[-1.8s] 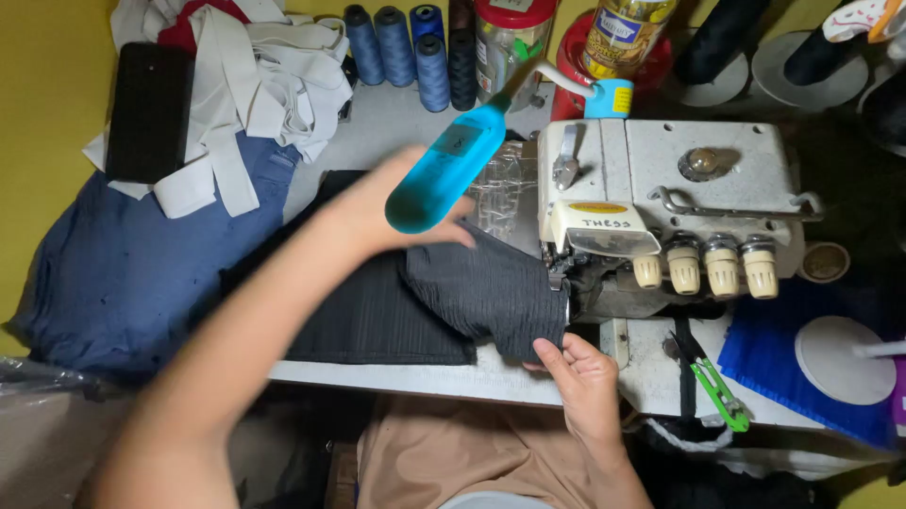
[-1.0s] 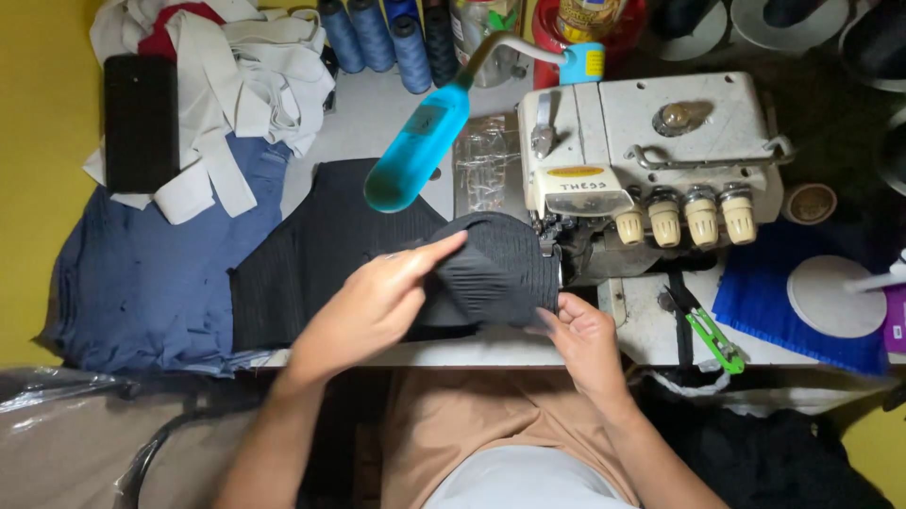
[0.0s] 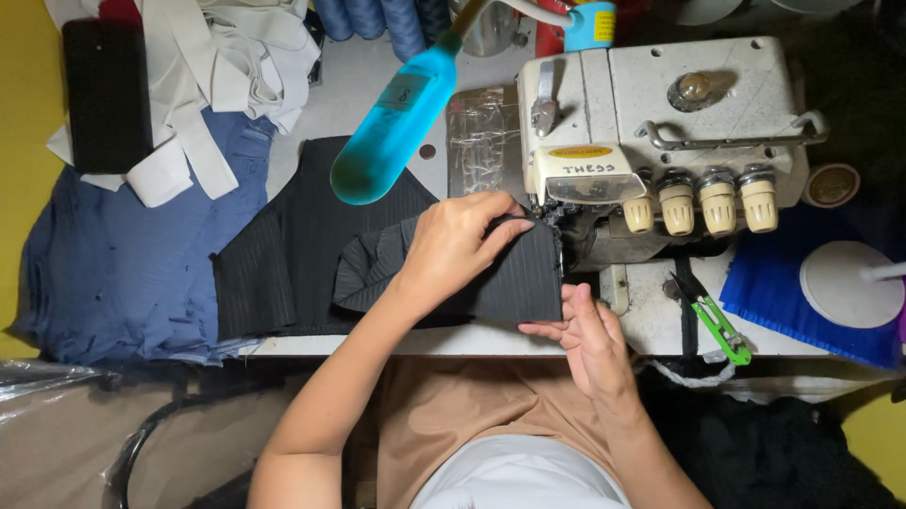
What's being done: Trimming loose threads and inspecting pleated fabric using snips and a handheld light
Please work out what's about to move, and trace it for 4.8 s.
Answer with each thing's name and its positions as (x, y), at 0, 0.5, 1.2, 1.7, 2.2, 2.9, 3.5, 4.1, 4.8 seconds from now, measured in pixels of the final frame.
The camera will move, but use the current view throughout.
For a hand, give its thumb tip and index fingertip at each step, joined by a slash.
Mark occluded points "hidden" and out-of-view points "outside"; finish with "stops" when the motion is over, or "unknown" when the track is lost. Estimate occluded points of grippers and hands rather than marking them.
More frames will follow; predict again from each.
black ribbed fabric piece: (460, 276) (418, 258) (429, 259) (398, 238) (395, 218) (378, 240) (389, 237) (574, 422) (458, 396)
green thread snips: (716, 325) (716, 325) (716, 325) (716, 325) (702, 317) (524, 257) (711, 311) (724, 306) (724, 306)
left hand: (525, 223)/(515, 220) (522, 233)/(518, 244) (535, 283)/(548, 239) (512, 240)/(488, 205) (493, 167)/(472, 132) (417, 215)/(411, 225) (456, 290)/(443, 269) outside/(452, 483) (244, 468)/(286, 404)
right hand: (590, 288)/(543, 289) (524, 318)/(526, 321) (543, 313)/(539, 337) (551, 276)/(537, 299) (693, 329)/(708, 310) (509, 273)/(515, 242) (695, 319)/(711, 305) (651, 378)/(644, 334) (623, 396)/(603, 373)

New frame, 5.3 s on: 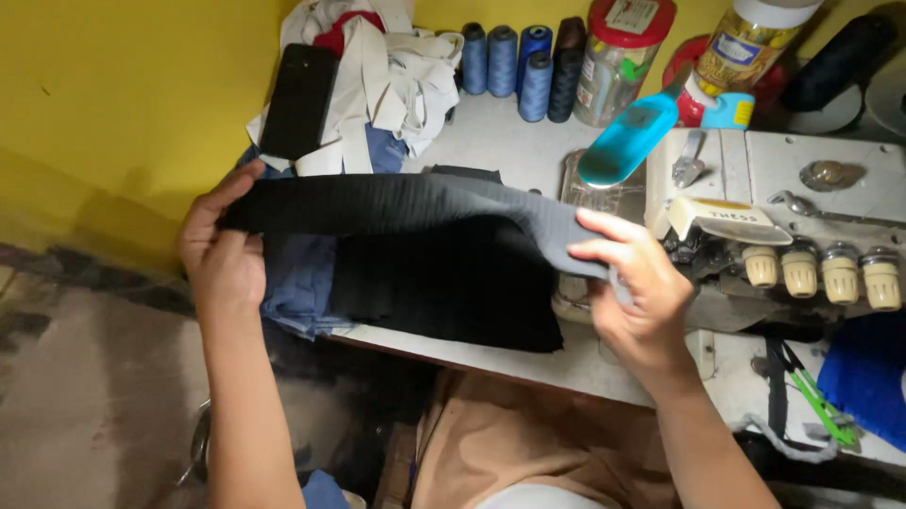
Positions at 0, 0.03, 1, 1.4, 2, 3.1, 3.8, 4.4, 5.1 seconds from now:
black ribbed fabric piece: (418, 205) (419, 210) (452, 259) (457, 260) (419, 276) (409, 251) stops
black ribbed fabric piece: hidden hidden hidden hidden hidden outside outside (570, 435) (590, 320)
left hand: (256, 216)/(259, 184) (262, 217)/(269, 188) (462, 193)/(478, 160) (462, 201)/(464, 190) (493, 190)/(498, 174) outside outside/(750, 503) (552, 469)/(554, 439) (623, 242)/(635, 218)
right hand: (591, 254)/(575, 250) (586, 252)/(567, 246) (546, 327)/(541, 322) (548, 322)/(538, 317) (605, 376)/(593, 366) outside (802, 503)/(797, 504) (612, 478)/(621, 476) (624, 445)/(612, 450)

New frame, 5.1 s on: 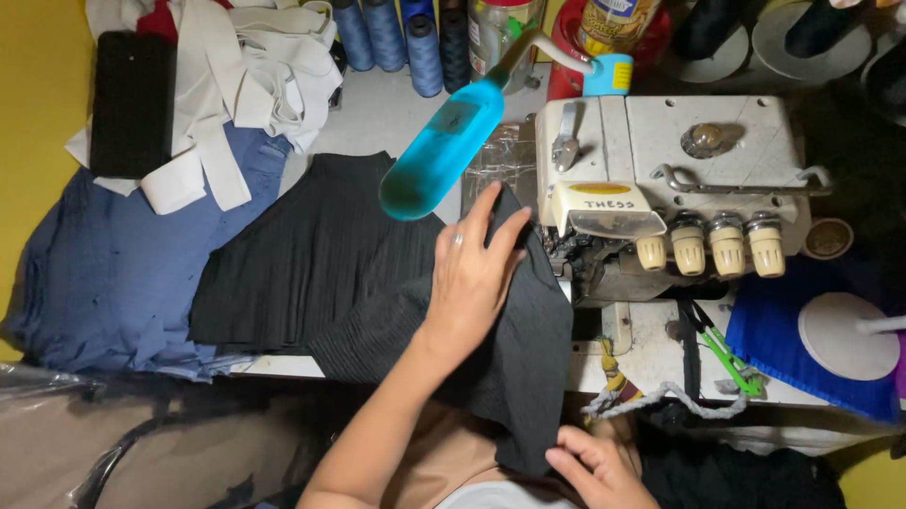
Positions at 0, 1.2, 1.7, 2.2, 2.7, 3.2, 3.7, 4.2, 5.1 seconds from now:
black ribbed fabric piece: (495, 332) (497, 333) (503, 315) (503, 284) (507, 271) (506, 279) (507, 284) (489, 266) (453, 241)
left hand: (514, 249)/(520, 222) (530, 293)/(536, 249) (526, 242)/(523, 183) (490, 149)/(492, 152) (451, 202)/(444, 204) (478, 306)/(472, 275) (531, 279)/(514, 218) (521, 184)/(490, 173) (413, 147)/(400, 151)
right hand: (548, 452)/(537, 457) (542, 469)/(534, 472) (546, 418)/(556, 438) (563, 353)/(549, 354) (552, 373)/(564, 338) (548, 401)/(549, 375) (542, 380)/(545, 355) (536, 329)/(541, 302) (514, 335)/(517, 310)

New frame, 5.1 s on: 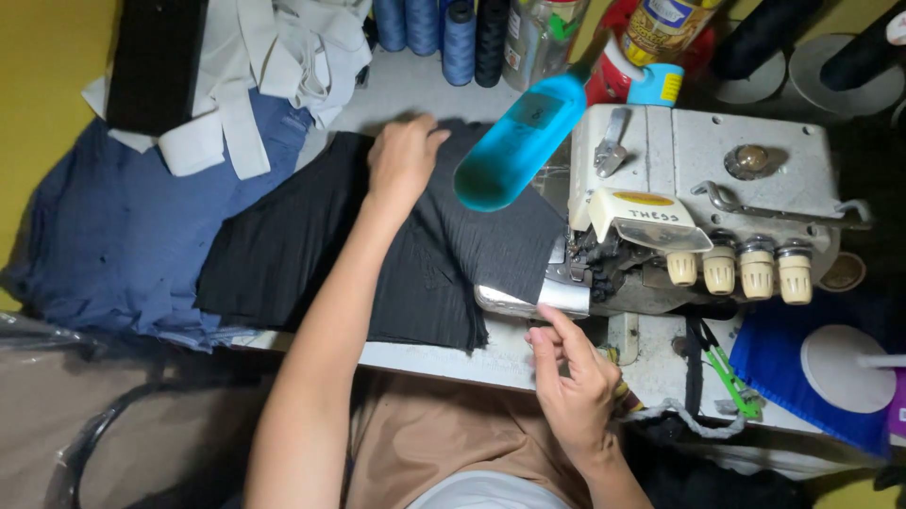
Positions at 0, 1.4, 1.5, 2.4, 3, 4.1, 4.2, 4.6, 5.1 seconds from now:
black ribbed fabric piece: (474, 233) (485, 278) (480, 259) (481, 289) (483, 292) (461, 267) (460, 272) (453, 274) (437, 236)
left hand: (445, 133)/(430, 136) (553, 250)/(538, 221) (466, 203)/(449, 181) (529, 253)/(525, 241) (588, 255)/(568, 248) (557, 264)/(561, 261) (559, 299)/(574, 264) (567, 312)/(570, 279) (555, 258)/(546, 216)
right hand: (538, 334)/(544, 309) (568, 327)/(568, 334) (568, 328)/(574, 341) (562, 334)/(559, 324) (622, 332)/(567, 319) (537, 354)/(537, 368) (548, 359)/(544, 371) (578, 355)/(559, 376) (594, 312)/(576, 333)

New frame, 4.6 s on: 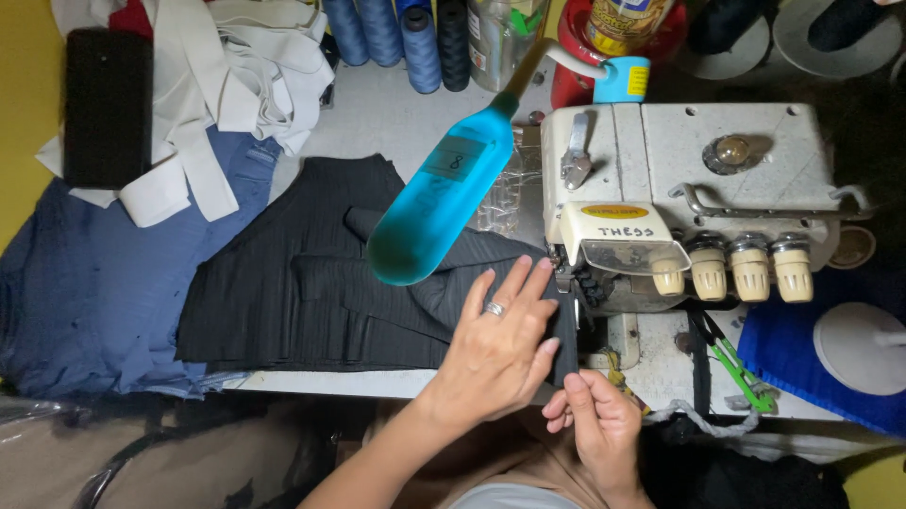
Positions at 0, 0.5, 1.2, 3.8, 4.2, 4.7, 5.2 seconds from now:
black ribbed fabric piece: (439, 297) (419, 259) (392, 255) stops
green thread snips: (733, 370) (733, 370) (730, 388) (699, 343) (705, 342) (715, 349) (719, 369)
left hand: (552, 340)/(552, 305) (536, 280)/(522, 235) (460, 196)/(451, 189) (81, 255)/(78, 222) (14, 355)/outside unknown
right hand: (573, 377)/(556, 400) (585, 331)/(568, 353) (703, 406)/(734, 375) (700, 358)/(726, 336) (701, 361)/(728, 342) (704, 365)/(739, 352) (682, 395)/(718, 387)

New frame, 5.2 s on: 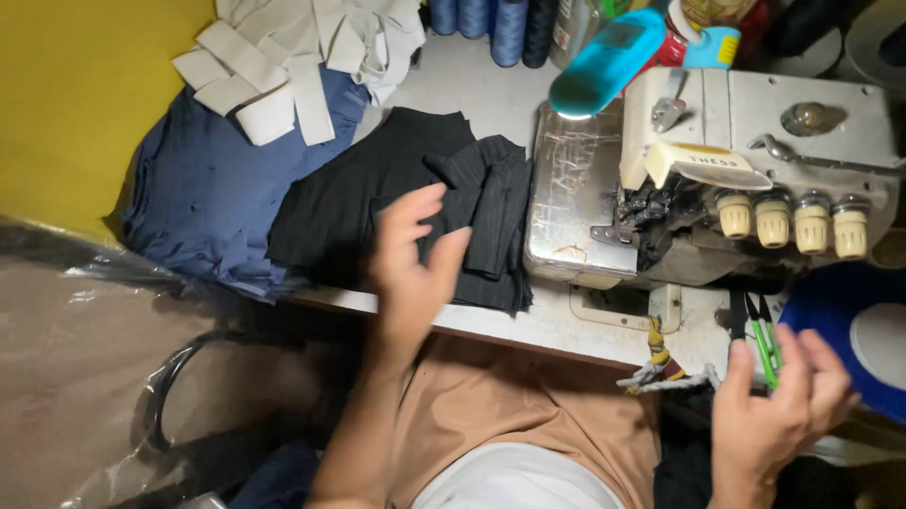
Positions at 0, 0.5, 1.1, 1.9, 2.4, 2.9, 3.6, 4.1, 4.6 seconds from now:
black ribbed fabric piece: (467, 205) (483, 204) (535, 272) (551, 262) (529, 289) (544, 321) (549, 330) (557, 295) (551, 267)
left hand: (441, 236)/(423, 202) (527, 248)/(563, 240) (506, 122)/(499, 102) (576, 329)/(581, 326) (360, 344)/(404, 317) (608, 212)/(618, 176) (616, 253)/(623, 213) (609, 190)/(619, 148) (581, 83)/(609, 93)
right hand: (741, 340)/(776, 332) (603, 377)/(679, 282) (652, 337)/(647, 307) (639, 331)/(654, 272) (641, 374)/(599, 331) (585, 402)/(565, 396) (597, 430)/(581, 436) (595, 390)/(588, 406) (604, 320)/(583, 308)

